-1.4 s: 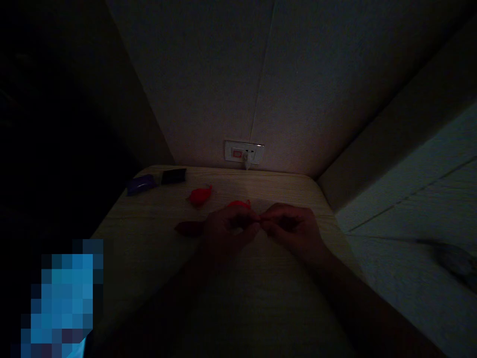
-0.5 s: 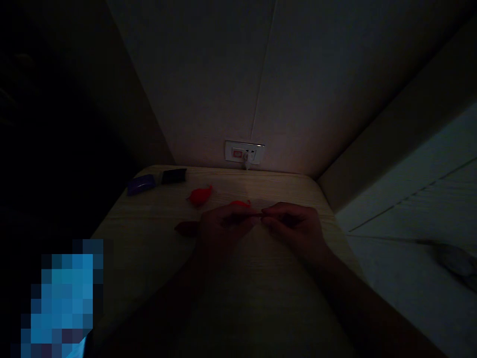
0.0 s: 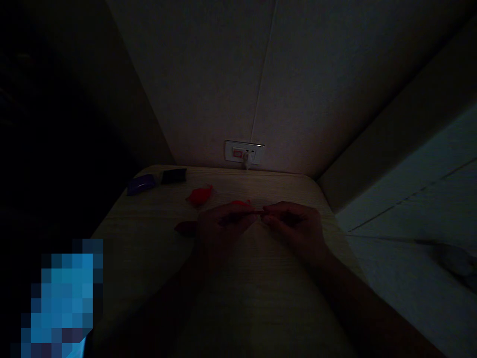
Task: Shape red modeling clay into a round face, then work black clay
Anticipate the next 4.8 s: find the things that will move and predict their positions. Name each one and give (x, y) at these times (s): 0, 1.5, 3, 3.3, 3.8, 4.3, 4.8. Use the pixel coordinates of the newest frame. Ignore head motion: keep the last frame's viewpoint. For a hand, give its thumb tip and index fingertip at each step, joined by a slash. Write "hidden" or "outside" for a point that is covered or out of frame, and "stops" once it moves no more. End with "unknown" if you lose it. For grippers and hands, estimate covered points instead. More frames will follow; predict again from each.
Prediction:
left hand: (257, 216)/(254, 210) (257, 219)/(257, 214) (257, 217)/(258, 212) (257, 223)/(259, 215) (259, 224)/(261, 217) (258, 216)/(258, 210) (257, 218)/(258, 214)
right hand: (262, 219)/(263, 211) (262, 222)/(262, 219) (262, 220)/(264, 215) (262, 222)/(264, 218) stops

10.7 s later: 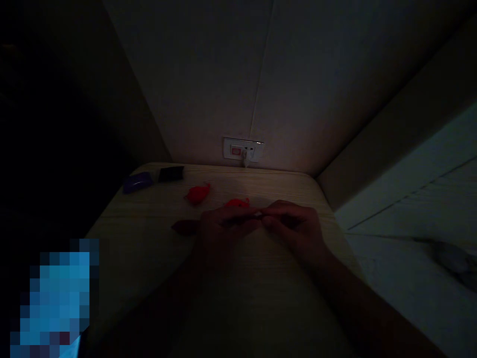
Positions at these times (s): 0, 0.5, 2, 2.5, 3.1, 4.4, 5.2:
left hand: (261, 221)/(258, 209) (257, 219)/(258, 214) (255, 218)/(256, 211) (258, 219)/(258, 214) (255, 218)/(256, 215) (258, 207)/(259, 211) (272, 221)/(262, 230)
right hand: (262, 219)/(260, 215) (261, 220)/(259, 218) (260, 221)/(259, 215) (261, 221)/(260, 220) (259, 224)/(260, 220) (148, 267)/(133, 245) (235, 199)/(231, 192)

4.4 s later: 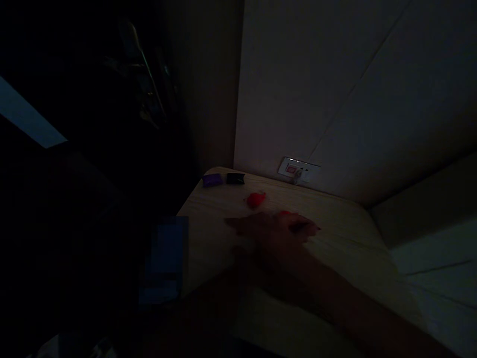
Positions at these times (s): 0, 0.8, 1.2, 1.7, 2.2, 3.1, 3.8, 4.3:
thin dark clay strip: (317, 229) (310, 231) (306, 232) (313, 228) stops
left hand: (314, 222)/(311, 227) (331, 237)/(311, 245) (310, 222)/(310, 224) (310, 229)/(310, 224) (312, 230)/(310, 227) (311, 229)/(309, 225) (311, 231)/(310, 227) (312, 233)/(311, 227)
right hand: (241, 243)/(229, 224) (303, 210)/(296, 203) (312, 233)/(311, 223) (315, 232)/(313, 230) (318, 234)/(316, 233) (322, 233)/(321, 230) (318, 235)/(319, 230) (318, 234)/(317, 232)

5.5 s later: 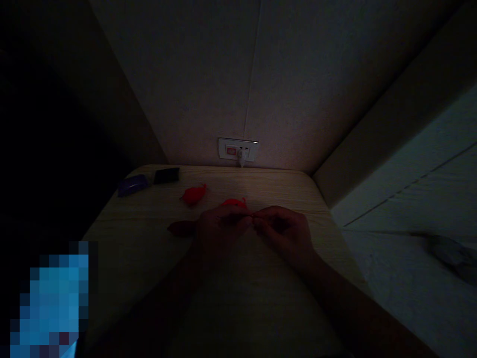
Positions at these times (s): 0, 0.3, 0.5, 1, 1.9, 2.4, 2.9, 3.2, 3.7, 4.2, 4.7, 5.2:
round red clay face: (233, 205) (233, 205) (233, 205) (233, 205) (237, 214) (244, 212) (249, 213) stops
left hand: (250, 218)/(251, 215) (243, 209)/(243, 203) (220, 195)/(220, 190) (226, 206)/(225, 192) (232, 216)/(231, 193) (238, 215)/(236, 206) (245, 208)/(240, 204) (249, 213)/(244, 205) (249, 210)/(244, 205) (245, 208)/(242, 205) (250, 217)/(244, 205) (250, 218)/(243, 206)
right hand: (253, 222)/(254, 220) (255, 218)/(257, 216) (258, 213)/(260, 210) (258, 209)/(257, 212) (257, 209)/(255, 215) (255, 219)/(256, 218) (254, 221)/(252, 220) (254, 221)/(253, 220) (256, 218)/(256, 219) (257, 218)/(256, 218) (258, 218)/(258, 219) (255, 220)/(265, 203)

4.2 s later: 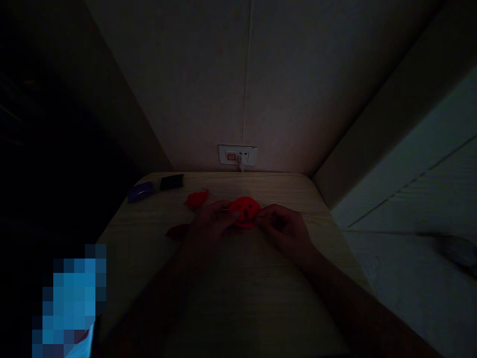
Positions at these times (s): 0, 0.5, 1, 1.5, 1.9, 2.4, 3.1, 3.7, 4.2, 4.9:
round red clay face: (244, 213) (245, 212) (246, 212) (249, 213) (250, 214) (249, 211) (250, 210) (254, 209) (247, 210) (241, 213)
left hand: (244, 210)/(242, 208) (249, 218)/(244, 207) (249, 220)/(242, 208) (252, 222)/(245, 209) (252, 224)/(245, 210) (250, 220)/(246, 209) (249, 215)/(244, 210) (240, 207)/(236, 202) (215, 195)/(212, 192) (212, 195)/(211, 192)
right hand: (256, 220)/(256, 220) (257, 220)/(257, 221) (254, 221)/(263, 205) (254, 220)/(255, 218) (250, 223)/(254, 222) (257, 215)/(256, 222) (259, 213)/(258, 220) (256, 215)/(255, 217) (248, 215)/(253, 215) (246, 213)/(248, 211)

